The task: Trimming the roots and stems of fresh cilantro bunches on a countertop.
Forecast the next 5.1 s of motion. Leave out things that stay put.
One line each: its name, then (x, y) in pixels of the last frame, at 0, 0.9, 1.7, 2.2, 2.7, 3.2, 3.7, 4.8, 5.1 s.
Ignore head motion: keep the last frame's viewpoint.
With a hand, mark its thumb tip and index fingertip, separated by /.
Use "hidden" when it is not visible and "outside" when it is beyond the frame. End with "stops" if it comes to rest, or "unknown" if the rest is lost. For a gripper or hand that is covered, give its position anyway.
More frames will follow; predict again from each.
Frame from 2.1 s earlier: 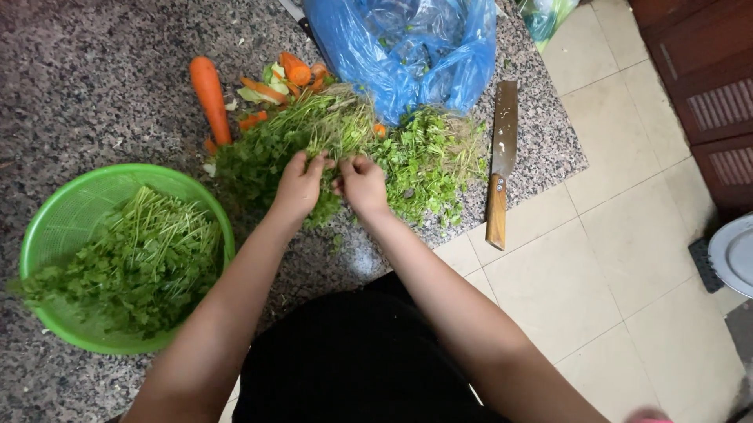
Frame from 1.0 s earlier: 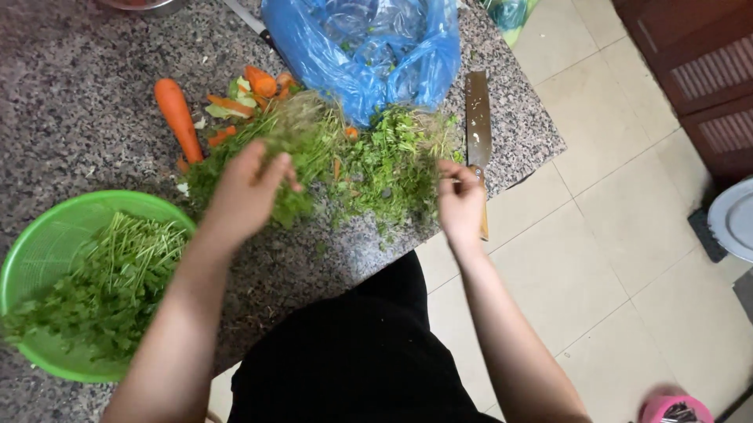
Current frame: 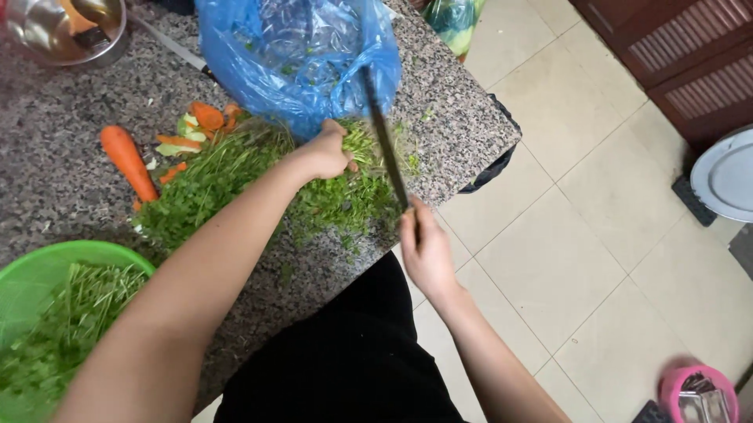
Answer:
large knife with wooden handle: (388, 159) (360, 170) (439, 154) (428, 153) stops
small cilantro bunch: (344, 165) (332, 174) (328, 182) (339, 186) (352, 181) (344, 153) (355, 153) (345, 156) (332, 172)
left hand: (343, 155)/(340, 131) (331, 159)/(331, 155) (336, 176)/(328, 189) (352, 181)/(342, 156) (359, 186)/(347, 193) (353, 148)/(357, 153) (358, 140)/(364, 148) (342, 142)/(346, 150) (327, 158)/(332, 165)
right hand: (407, 217)/(413, 196) (378, 213)/(382, 197) (431, 181)/(443, 162) (348, 168)/(345, 175) (370, 133)/(369, 141) (424, 55)/(411, 72) (396, 79)/(390, 98) (371, 137)/(374, 119) (370, 139)/(372, 127)

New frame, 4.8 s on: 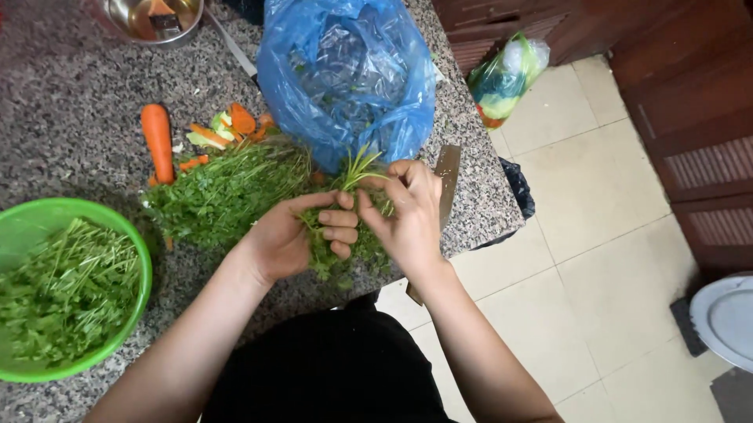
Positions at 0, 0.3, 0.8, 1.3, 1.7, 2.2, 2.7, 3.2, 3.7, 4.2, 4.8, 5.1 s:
large knife with wooden handle: (442, 214) (442, 214) (442, 214) (442, 214) (442, 214) (442, 214) (442, 214) (442, 214) (427, 224) (438, 220) (406, 201) (376, 221)
small cilantro bunch: (333, 209) (318, 219) (254, 229) outside hidden hidden hidden hidden hidden hidden hidden hidden
leafy cilantro bunch: hidden hidden hidden hidden hidden hidden (225, 177) (182, 168) (242, 186) (130, 144) (327, 203) (332, 204)
left hand: (334, 195)/(333, 205) (317, 205)/(317, 214) (251, 213)/(254, 223) (25, 279)/(6, 263) (51, 255)/(48, 233) (227, 178)/(206, 152) (227, 172)/(213, 153) (181, 147)/(182, 142) (249, 157)/(273, 166) (124, 97)/(149, 112) (340, 197)/(326, 196) (341, 194)/(337, 188)
right hand: (364, 197)/(369, 183) (363, 197)/(368, 187) (375, 208)/(386, 189) (334, 206)/(332, 198) (312, 205)/(311, 195) (349, 222)/(349, 214) (352, 226)/(350, 217) (399, 220)/(402, 209) (411, 245)/(437, 227) (422, 241)/(440, 229) (405, 247)/(410, 233) (386, 259)/(392, 242)

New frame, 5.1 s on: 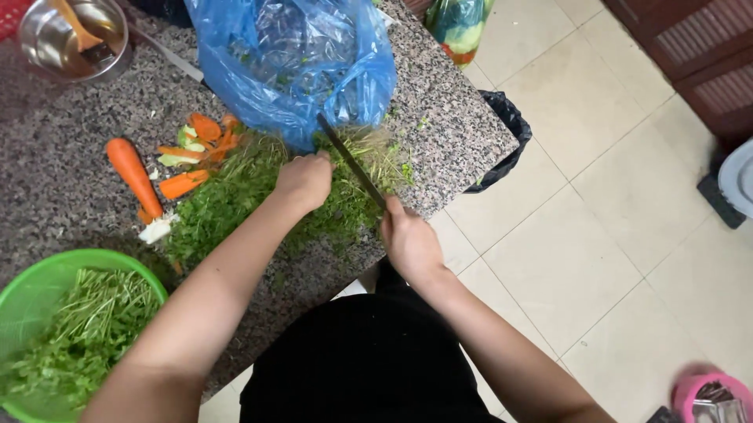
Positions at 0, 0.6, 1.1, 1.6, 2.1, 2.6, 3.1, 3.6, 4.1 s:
large knife with wooden handle: (365, 182) (385, 137) (426, 150) stops
leafy cilantro bunch: (320, 182) (310, 194) (307, 197) (313, 205) (310, 202) (303, 201) (303, 196) (308, 188) (283, 183)
left hand: (326, 169)/(320, 165) (318, 188)/(307, 185) (330, 195)/(313, 152) (337, 207)/(305, 145) (319, 208)/(316, 221) (306, 201)/(314, 212) (305, 196)/(314, 211) (307, 201)/(302, 208) (275, 180)/(279, 165)
right hand: (387, 217)/(389, 199) (396, 187)/(402, 171) (415, 169)/(428, 147) (324, 167)/(331, 178) (334, 140)/(349, 146) (375, 110)/(362, 125) (379, 111)/(371, 129) (386, 115)/(373, 131) (394, 139)/(395, 145)

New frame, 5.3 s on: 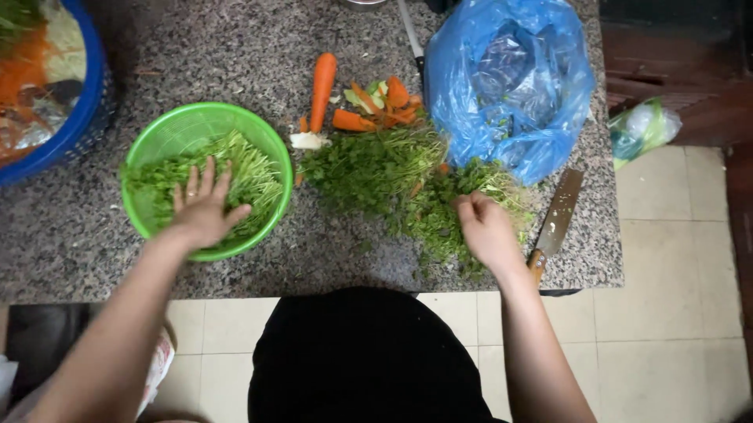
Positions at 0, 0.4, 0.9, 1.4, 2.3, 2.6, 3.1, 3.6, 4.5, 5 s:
thick cilantro bunch: hidden hidden hidden hidden (395, 154) (398, 152) (390, 145) (399, 152) (408, 164) (431, 175)
left hand: (248, 203)/(227, 159) (304, 130)/(308, 124) (380, 140)/(368, 131) (396, 156)/(382, 131) (394, 151)/(392, 136) (390, 143)/(390, 133) (382, 129)/(375, 119) (391, 119)/(392, 93) (407, 166)/(404, 149) (433, 168)/(420, 146)
right hand: (464, 199)/(457, 208) (483, 213)/(484, 235) (510, 240)/(498, 242) (504, 241)/(494, 245) (402, 195)/(412, 156) (399, 206)/(406, 157) (400, 188)/(412, 143) (398, 201)/(407, 165) (435, 198)/(431, 190) (450, 182)/(446, 186)

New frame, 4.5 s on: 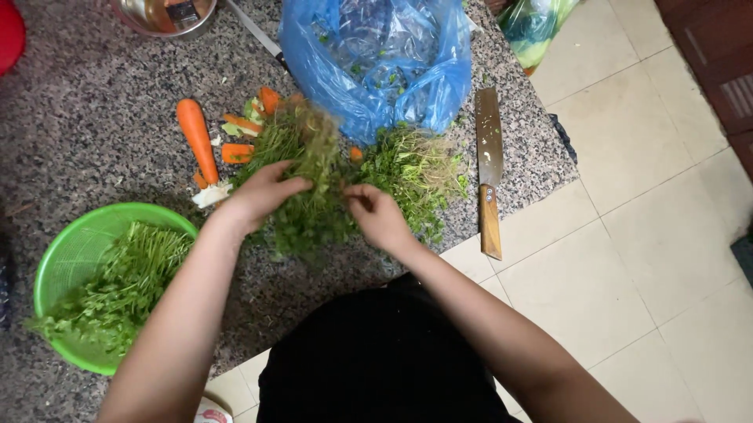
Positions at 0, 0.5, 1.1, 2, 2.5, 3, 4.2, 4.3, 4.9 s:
large knife with wooden handle: (489, 172) (489, 172) (489, 172) (489, 172) (489, 172) (489, 172) (486, 173) (484, 173) (446, 168)
thick cilantro bunch: (312, 182) (327, 190) (337, 190) (338, 194) (339, 193) (340, 193) (356, 200) (368, 190) (387, 175)
left hand: (309, 187)/(302, 167) (319, 188)/(308, 164) (340, 194)/(315, 158) (348, 200)/(339, 163) (347, 192)/(338, 166) (354, 199)/(353, 185) (373, 199)/(346, 184) (383, 194)/(358, 179) (376, 168)/(378, 159)
right hand: (351, 203)/(346, 195) (348, 189)/(347, 194) (368, 181)/(363, 177) (363, 194)/(361, 187) (373, 187)/(369, 185) (360, 196)/(367, 175) (466, 191)/(495, 178) (466, 203)/(494, 185) (458, 227)/(463, 203)

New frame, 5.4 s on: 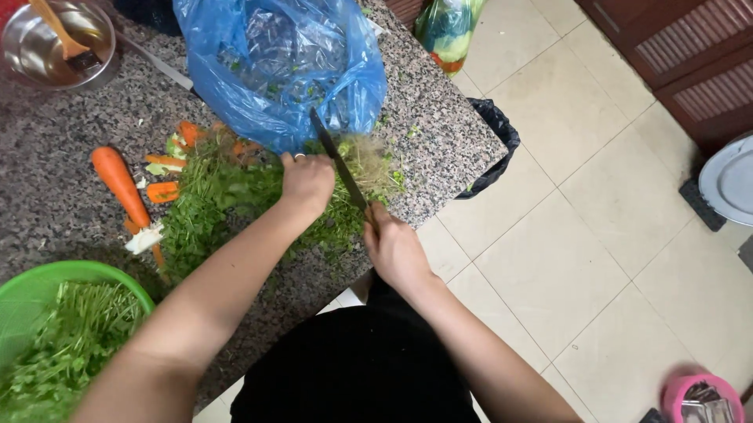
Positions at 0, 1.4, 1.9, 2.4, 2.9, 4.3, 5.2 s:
large knife with wooden handle: (349, 182) (412, 175) stops
thick cilantro bunch: (320, 188) (287, 217) (289, 231) (272, 222) (284, 229) (278, 232) (280, 234)
left hand: (317, 181)/(318, 170) (301, 219)/(292, 184) (296, 236)/(297, 206) (264, 235)/(275, 193) (299, 245)/(288, 200) (294, 244)/(285, 229) (285, 245)/(280, 237)
right hand: (369, 225)/(373, 205) (383, 176)/(383, 160) (306, 223)/(304, 211) (321, 203)/(319, 191) (310, 218)/(308, 188) (324, 186)/(320, 173) (312, 215)/(309, 210)

